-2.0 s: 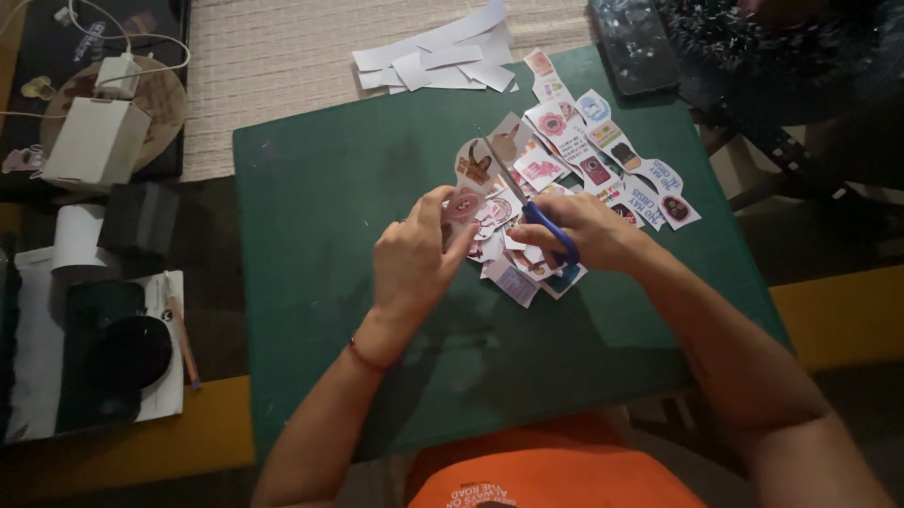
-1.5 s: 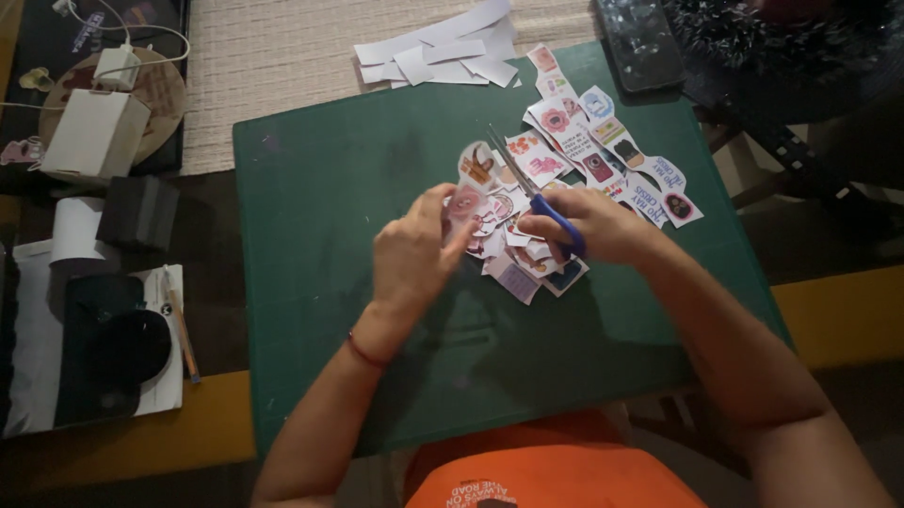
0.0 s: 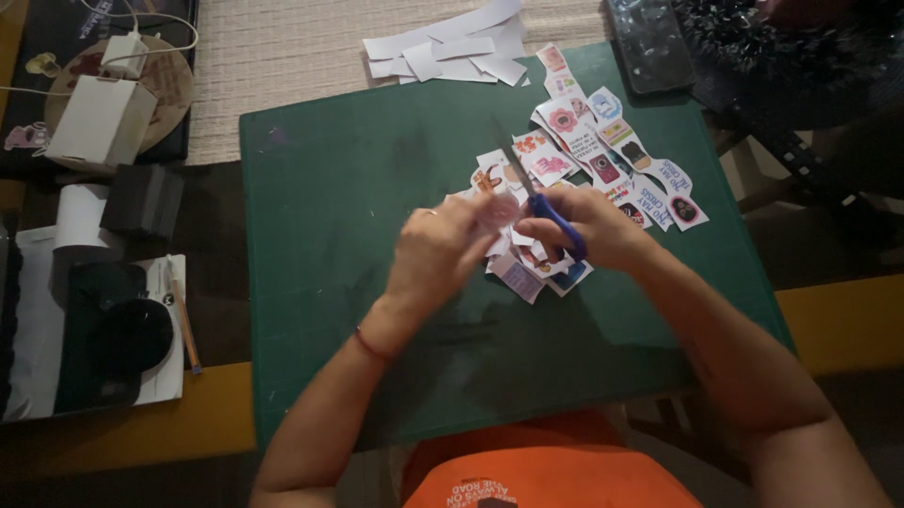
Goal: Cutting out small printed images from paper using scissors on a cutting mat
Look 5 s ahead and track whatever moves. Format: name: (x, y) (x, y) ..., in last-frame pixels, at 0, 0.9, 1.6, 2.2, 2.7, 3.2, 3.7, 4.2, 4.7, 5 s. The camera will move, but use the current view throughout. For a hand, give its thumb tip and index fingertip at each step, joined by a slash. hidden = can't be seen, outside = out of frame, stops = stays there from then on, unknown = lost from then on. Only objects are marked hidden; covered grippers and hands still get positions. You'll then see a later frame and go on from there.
blue-handled scissors: (534, 198) (538, 228) (534, 220) (542, 214) (541, 230) (533, 230) (536, 227) (536, 230) (690, 96) (677, 99)
paper strip with pink and brown pictures: (493, 209) (463, 181) (486, 192) (482, 200) (459, 185) (475, 194) (473, 200) (477, 224) (483, 225) hidden
left hand: (498, 239)/(493, 198) (449, 192)/(456, 193) (471, 208)/(476, 207) (467, 216)/(471, 198) (449, 196)/(444, 179) (469, 206)/(462, 195) (460, 197)/(462, 195) (470, 213)/(471, 220) (480, 200)/(474, 195) (535, 145)/(549, 147)
right hand: (518, 228)/(527, 235) (535, 269)/(551, 264) (534, 266)/(545, 256) (543, 257)/(555, 248) (536, 270)/(548, 260) (531, 269)/(545, 261) (538, 267)/(555, 260) (536, 269)/(554, 261) (647, 112)/(667, 118) (637, 120)/(655, 118)

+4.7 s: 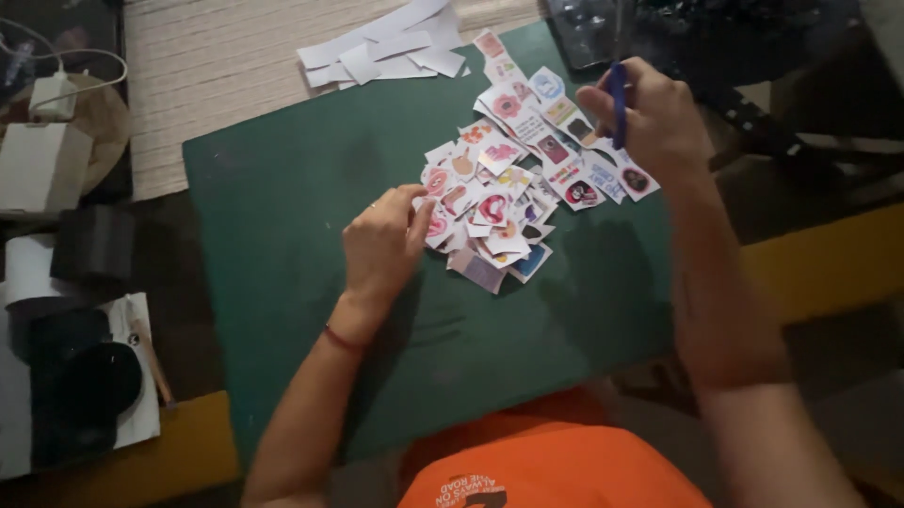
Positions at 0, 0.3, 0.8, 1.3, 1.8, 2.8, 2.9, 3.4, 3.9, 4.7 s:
blue-handled scissors: (619, 71) (609, 75) (609, 80) (607, 76) (606, 76) (506, 177) (498, 188) (495, 188) (493, 206) (494, 206)
paper strip with pink flower and text: (541, 138) (541, 138) (541, 138) (550, 145) (557, 130) (456, 212) (452, 217) (385, 191) (403, 204) (407, 210)
left hand: (430, 201)/(423, 197) (478, 138)/(493, 138) (522, 125)/(532, 112) (531, 137)/(547, 126) (544, 113)/(536, 125) (469, 231)/(440, 173) (459, 231)/(442, 184) (380, 200)/(391, 197) (404, 208)/(413, 206) (409, 214)/(419, 210)
right hand: (578, 92)/(602, 95) (572, 101)/(592, 96) (572, 101)/(595, 99) (573, 99)/(593, 100) (574, 98)/(593, 95) (507, 205)/(493, 164) (504, 216)/(494, 181) (492, 239)/(492, 218) (491, 250)/(501, 234) (501, 248)/(510, 237)

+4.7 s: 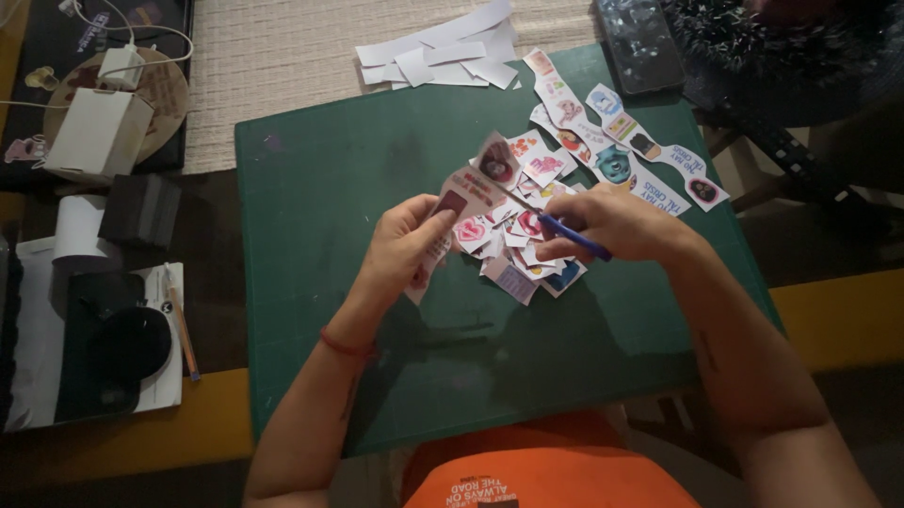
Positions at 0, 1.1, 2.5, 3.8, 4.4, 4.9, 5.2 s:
blue-handled scissors: (538, 214) (529, 230) (534, 194) (532, 233) (530, 233) (517, 248) (520, 227)
paper strip with pink flower and text: (451, 209) (446, 221) (455, 238) (472, 216) (476, 227) (459, 281) (459, 281)
paper cutout with maroon rectangle: hidden hidden hidden hidden hidden (469, 207) (439, 182)
left hand: (453, 213)/(462, 211) (455, 209)/(465, 211) (467, 220)/(474, 216) (475, 218)/(479, 236) (479, 229)/(482, 243) (462, 210)/(461, 208) (434, 196)/(434, 197)
right hand: (541, 257)/(549, 247) (528, 272)/(538, 260) (518, 237)/(525, 228) (531, 278)/(544, 264) (531, 275)/(545, 262) (527, 289)/(544, 261) (518, 271)/(526, 259)

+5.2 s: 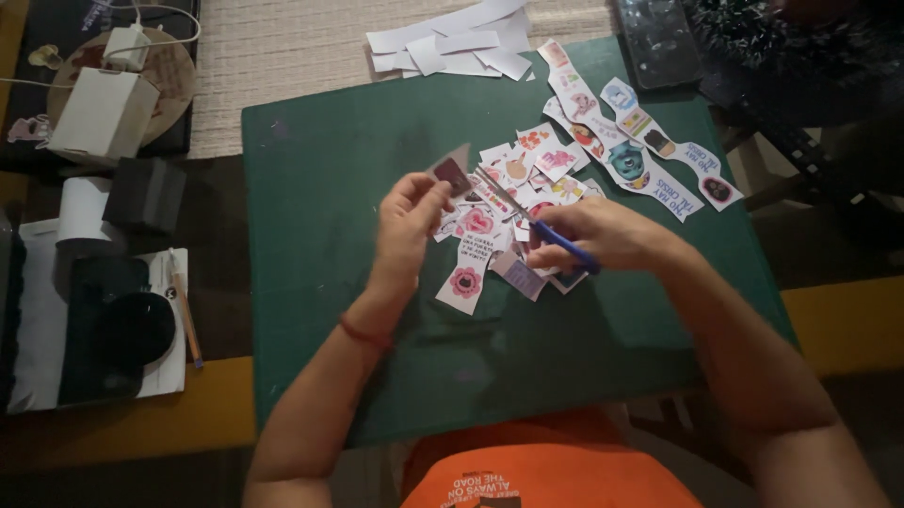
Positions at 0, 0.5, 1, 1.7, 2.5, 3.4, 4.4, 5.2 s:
blue-handled scissors: (533, 222) (506, 193) (486, 105) (568, 154) (555, 199) (548, 236) (541, 218) (496, 119)
paper strip with pink flower and text: (468, 271) (468, 271) (468, 271) (468, 271) (465, 206) (486, 213) (432, 173) (449, 77)
paper cutout with maroon rectangle: (452, 174) (453, 160) (438, 69) (502, 181) stops
left hand: (446, 188)/(446, 189) (450, 167)/(454, 173) (442, 75)/(441, 81) (491, 172)/(477, 153) (486, 212)/(468, 228) (473, 222)/(476, 233) (437, 190)/(429, 180) (459, 86)/(457, 100)
right hand: (529, 266)/(536, 255) (495, 236)/(510, 230) (463, 133)/(498, 150) (543, 177)/(549, 188) (549, 243)/(555, 231) (550, 279)/(565, 264) (534, 258)/(546, 250) (476, 156)/(505, 176)

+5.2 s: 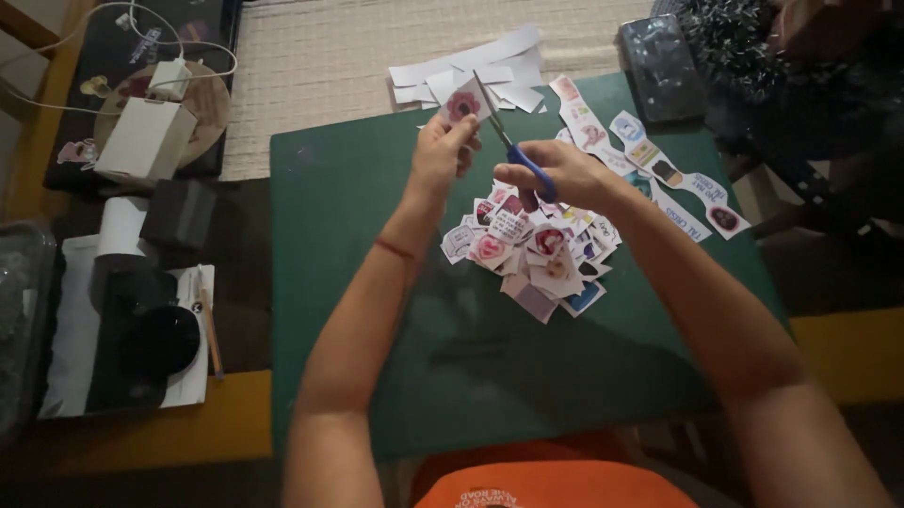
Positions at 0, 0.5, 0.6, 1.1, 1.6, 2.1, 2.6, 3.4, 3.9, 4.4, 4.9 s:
blue-handled scissors: (508, 145) (505, 119) (503, 113) (577, 150) (730, 106) (802, 94) (771, 104) (581, 185) (572, 196) (547, 244) (546, 240)
paper strip with pink flower and text: (465, 106) (465, 94) (453, 92) (505, 225) (509, 240) stops
paper strip with teal face picture: (596, 143) (596, 143) (596, 143) (596, 143) (596, 143) (636, 143) (646, 137) (546, 230) (480, 193) (487, 200) (492, 216)
left hand: (474, 114)/(471, 127) (480, 99)/(478, 121) (468, 102)/(468, 121) (504, 241)/(494, 229) (511, 191)/(507, 183) (576, 120)/(603, 119) (606, 159)/(596, 138) (519, 269)/(507, 216) (461, 210)/(466, 212) (467, 213)/(473, 216) (478, 223)/(485, 224)
right hand: (489, 179)/(516, 198) (486, 140)/(507, 158) (483, 135)/(506, 152) (551, 176)/(570, 203) (691, 109)/(684, 122) (762, 99)/(752, 108) (730, 110)/(731, 119) (558, 216)/(560, 185) (548, 239)/(556, 216) (541, 286)/(546, 272) (536, 278)/(547, 270)

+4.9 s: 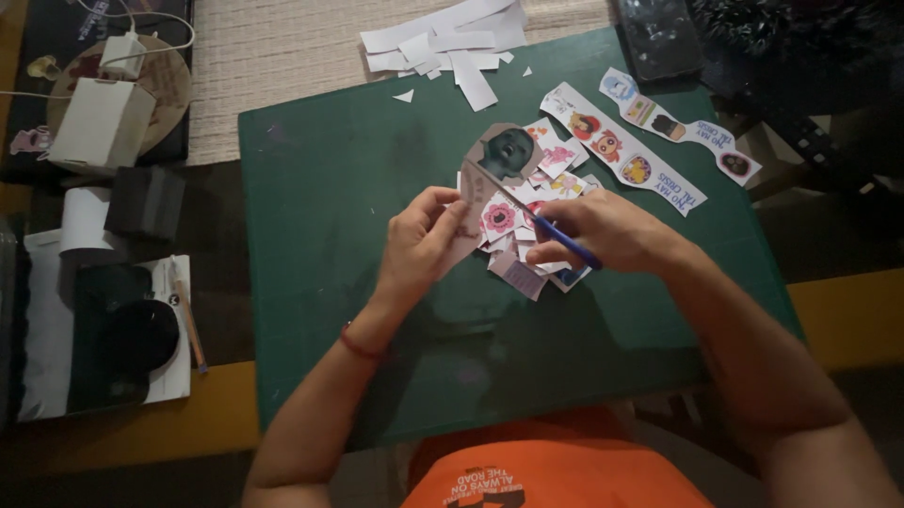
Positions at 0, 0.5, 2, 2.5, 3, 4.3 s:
blue-handled scissors: (535, 217) (548, 201) (545, 230) (553, 217) (544, 235) (548, 217)
paper strip with teal face picture: (473, 198) (494, 194) (481, 206) (476, 219) (459, 182) (485, 219)
left hand: (463, 203)/(470, 204) (486, 231)/(484, 213) (476, 222)/(485, 202) (465, 232)/(471, 201) (450, 199)/(459, 195) (471, 234)/(480, 230)
right hand: (526, 258)/(537, 248) (533, 236)/(553, 237) (542, 274)/(555, 263) (555, 255)/(573, 254) (544, 278)/(552, 266) (546, 257)/(567, 251)

